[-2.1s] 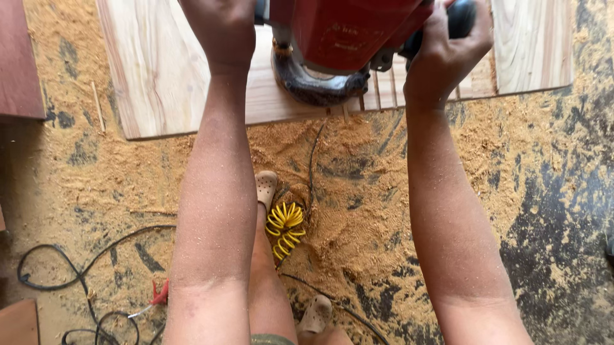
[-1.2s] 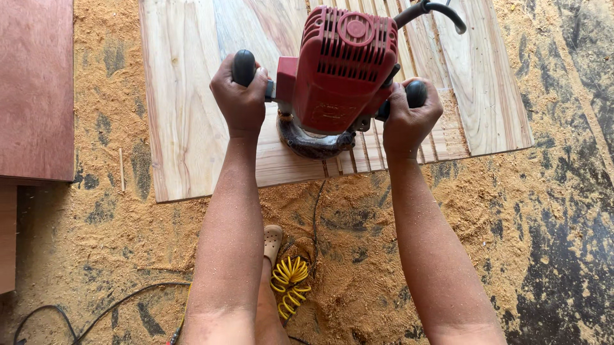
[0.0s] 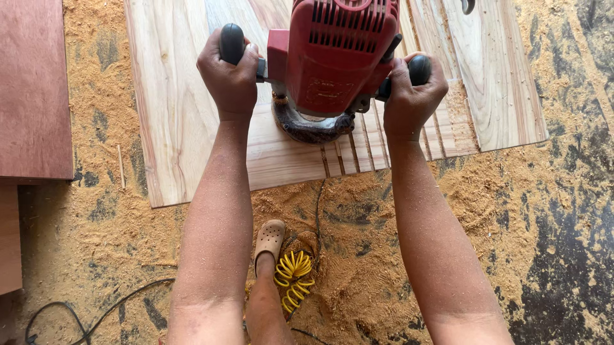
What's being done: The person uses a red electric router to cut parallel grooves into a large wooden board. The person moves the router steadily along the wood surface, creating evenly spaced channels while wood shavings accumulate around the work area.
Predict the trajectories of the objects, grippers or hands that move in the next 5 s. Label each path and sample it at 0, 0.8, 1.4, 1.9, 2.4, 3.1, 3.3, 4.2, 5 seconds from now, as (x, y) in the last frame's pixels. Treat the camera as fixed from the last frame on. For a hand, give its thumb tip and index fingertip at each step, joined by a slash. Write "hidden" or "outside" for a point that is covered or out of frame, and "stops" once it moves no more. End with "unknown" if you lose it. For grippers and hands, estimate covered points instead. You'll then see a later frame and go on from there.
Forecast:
red electric router: (332, 63) (328, 34) (325, 17) outside outside outside outside outside outside
left hand: (248, 44)/(247, 47) (245, 15)/(242, 19) outside/(240, 4) outside outside outside outside outside outside
right hand: (398, 58)/(402, 67) (392, 28)/(395, 40) (387, 13)/(391, 24) outside/(387, 4) outside outside outside outside outside

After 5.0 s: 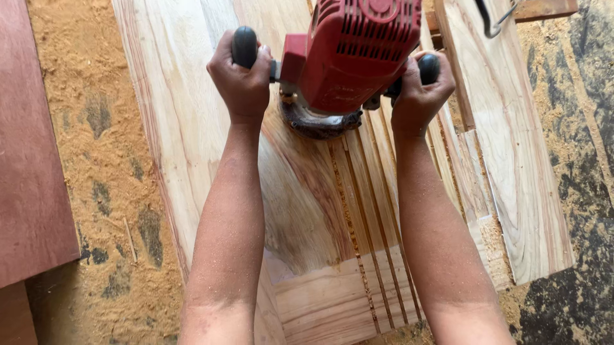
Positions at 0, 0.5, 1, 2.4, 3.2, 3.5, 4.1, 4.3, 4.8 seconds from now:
red electric router: (347, 67) (344, 48) (339, 34) outside outside outside outside outside outside
left hand: (262, 49)/(259, 52) (257, 27)/(255, 27) (255, 15)/(251, 18) outside outside outside outside outside outside
right hand: (409, 55)/(411, 66) (406, 39)/(408, 50) (401, 28)/(404, 37) outside outside outside outside outside outside

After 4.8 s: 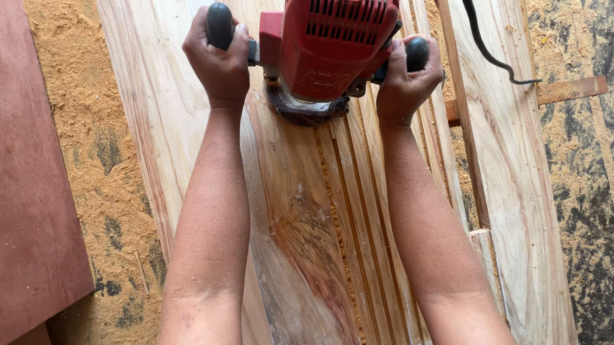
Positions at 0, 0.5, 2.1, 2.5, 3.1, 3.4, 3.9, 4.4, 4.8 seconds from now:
red electric router: (326, 52) (324, 57) (310, 43) (321, 42) (315, 17) (311, 5) outside outside outside
left hand: (238, 24)/(236, 27) (241, 22)/(235, 28) outside/(227, 15) outside outside outside outside outside outside

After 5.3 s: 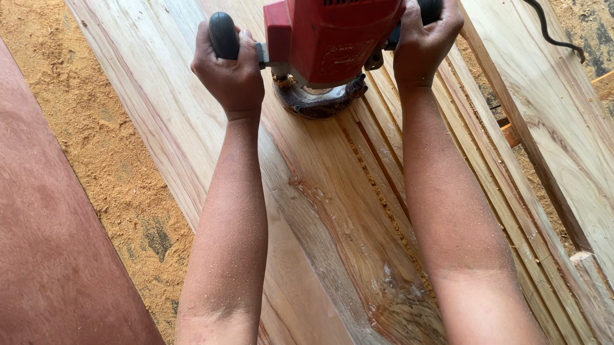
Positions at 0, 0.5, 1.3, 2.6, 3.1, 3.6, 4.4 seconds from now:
red electric router: (334, 43) (324, 32) (310, 8) outside outside outside outside
left hand: (241, 30)/(239, 38) (232, 14)/(228, 21) outside outside outside outside outside
right hand: (412, 5)/outside outside outside unknown

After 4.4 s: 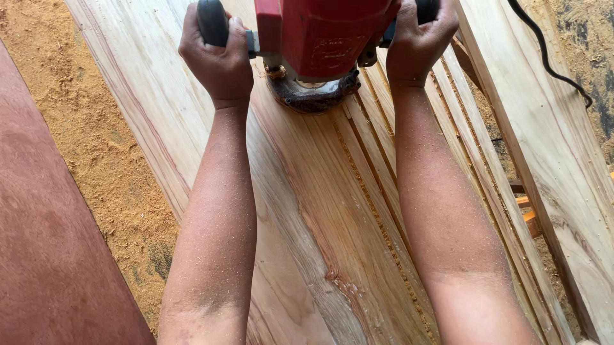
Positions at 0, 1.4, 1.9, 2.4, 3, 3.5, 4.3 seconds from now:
red electric router: (325, 38) outside outside outside outside outside outside
left hand: (234, 18)/(228, 19) outside outside outside outside outside outside
right hand: outside/(418, 0) outside unknown

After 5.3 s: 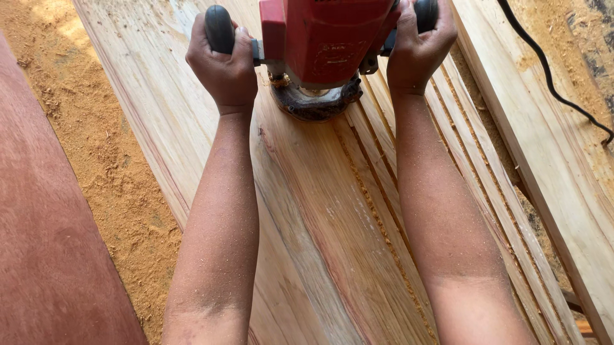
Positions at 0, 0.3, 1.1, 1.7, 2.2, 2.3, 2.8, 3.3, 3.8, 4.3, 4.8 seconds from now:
red electric router: (326, 44) (313, 22) outside outside outside outside outside outside outside outside outside
left hand: (239, 29)/(235, 32) (226, 5)/(221, 7) outside outside outside outside outside outside outside outside outside
right hand: (406, 2)/(408, 12) outside outside outside outside outside outside outside outside outside outside

